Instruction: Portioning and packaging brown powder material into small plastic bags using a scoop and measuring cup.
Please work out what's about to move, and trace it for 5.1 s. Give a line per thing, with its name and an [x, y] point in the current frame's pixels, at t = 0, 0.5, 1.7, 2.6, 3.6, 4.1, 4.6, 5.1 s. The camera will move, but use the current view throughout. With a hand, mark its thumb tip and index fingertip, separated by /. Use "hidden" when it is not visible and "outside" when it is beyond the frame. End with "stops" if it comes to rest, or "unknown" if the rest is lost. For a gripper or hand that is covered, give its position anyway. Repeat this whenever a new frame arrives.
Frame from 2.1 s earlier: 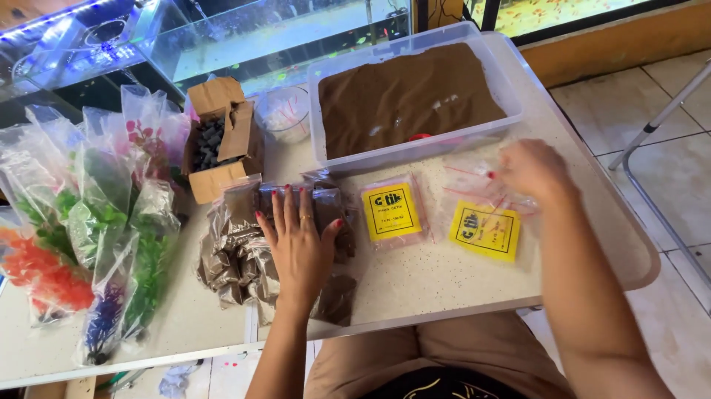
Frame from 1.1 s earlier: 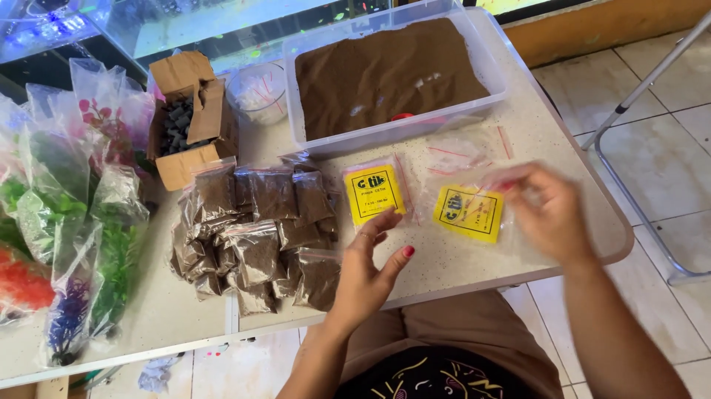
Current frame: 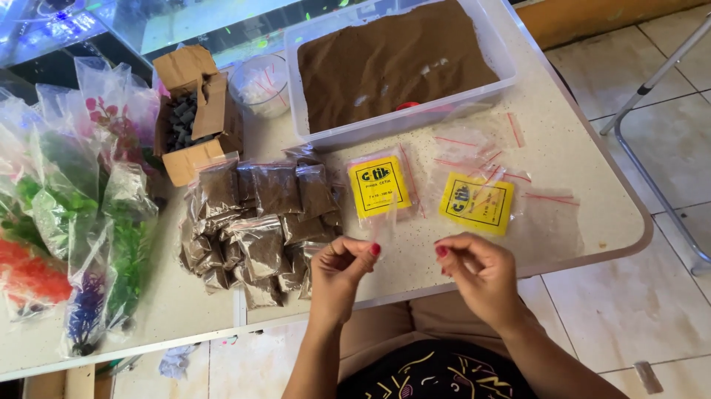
small clear zip bag: [382, 233] [415, 246] [397, 217] [414, 211] [406, 136] [389, 87] [352, 72] [336, 75]
red plastic scoop: [408, 105] [408, 105] [408, 105] [408, 105] [408, 105] [408, 105] [408, 105] [405, 89]
left hand: [376, 251]/[373, 254] [421, 270]/[418, 270] [401, 244]/[399, 254] [435, 244]/[421, 178] [430, 153]/[413, 98] [403, 108]/[387, 75] [369, 87]/[350, 53] [354, 81]/[328, 54]
right hand: [442, 259]/[437, 251] [419, 264]/[409, 261] [421, 244]/[416, 245] [419, 197]/[426, 204] [415, 104]/[422, 102] [432, 64]/[432, 62] [442, 115]/[443, 104] [443, 94]/[443, 96]

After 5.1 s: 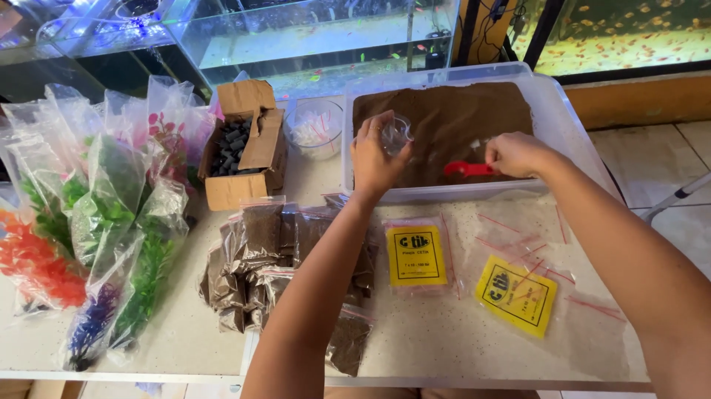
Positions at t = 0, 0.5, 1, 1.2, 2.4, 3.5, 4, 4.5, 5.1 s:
small clear zip bag: [394, 135] [412, 144] [414, 144] [415, 145] [416, 146] [413, 146] [413, 148] [391, 130] [390, 129]
red plastic scoop: [468, 170] [503, 104] [457, 150] [447, 170] [443, 136] [429, 135] [431, 130] [447, 141] [428, 181]
left hand: [410, 145]/[391, 115] [420, 157]/[412, 123] [422, 163]/[416, 124] [424, 164]/[417, 124] [427, 165]/[419, 132] [432, 156]/[415, 130] [426, 151]/[411, 127] [405, 132]/[380, 111] [402, 130]/[375, 106]
right hand: [493, 170]/[491, 171] [535, 114]/[524, 99] [477, 147]/[473, 143] [468, 164]/[461, 160] [461, 123]/[456, 125] [446, 118]/[439, 124] [453, 112]/[443, 113] [467, 132]/[463, 130] [430, 175]/[429, 173]

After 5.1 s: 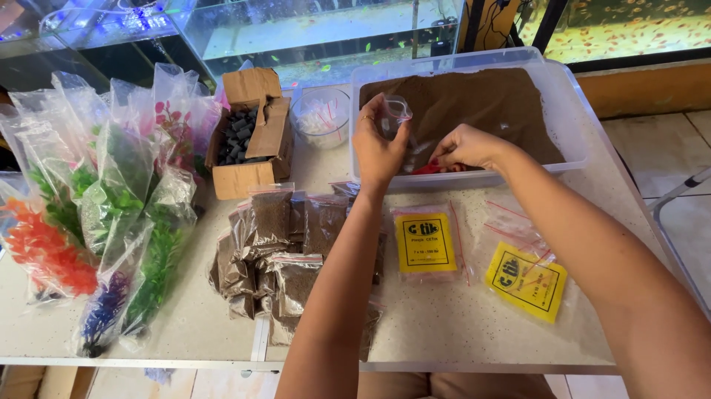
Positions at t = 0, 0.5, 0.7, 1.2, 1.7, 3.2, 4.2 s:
small clear zip bag: [394, 119] [400, 120] [409, 124] [416, 132] stops
red plastic scoop: [433, 168] [463, 139] [473, 123] [454, 106] [431, 116] [455, 167] [457, 104]
left hand: [407, 119]/[380, 95] [414, 124]/[391, 98] [423, 132]/[403, 104] [426, 142]/[416, 109] stops
right hand: [434, 165]/[433, 163] [478, 133]/[475, 125] [499, 116]/[496, 107] [484, 94]/[477, 97] [443, 101]/[439, 108] [466, 160]/[462, 155] [491, 96]/[485, 93]

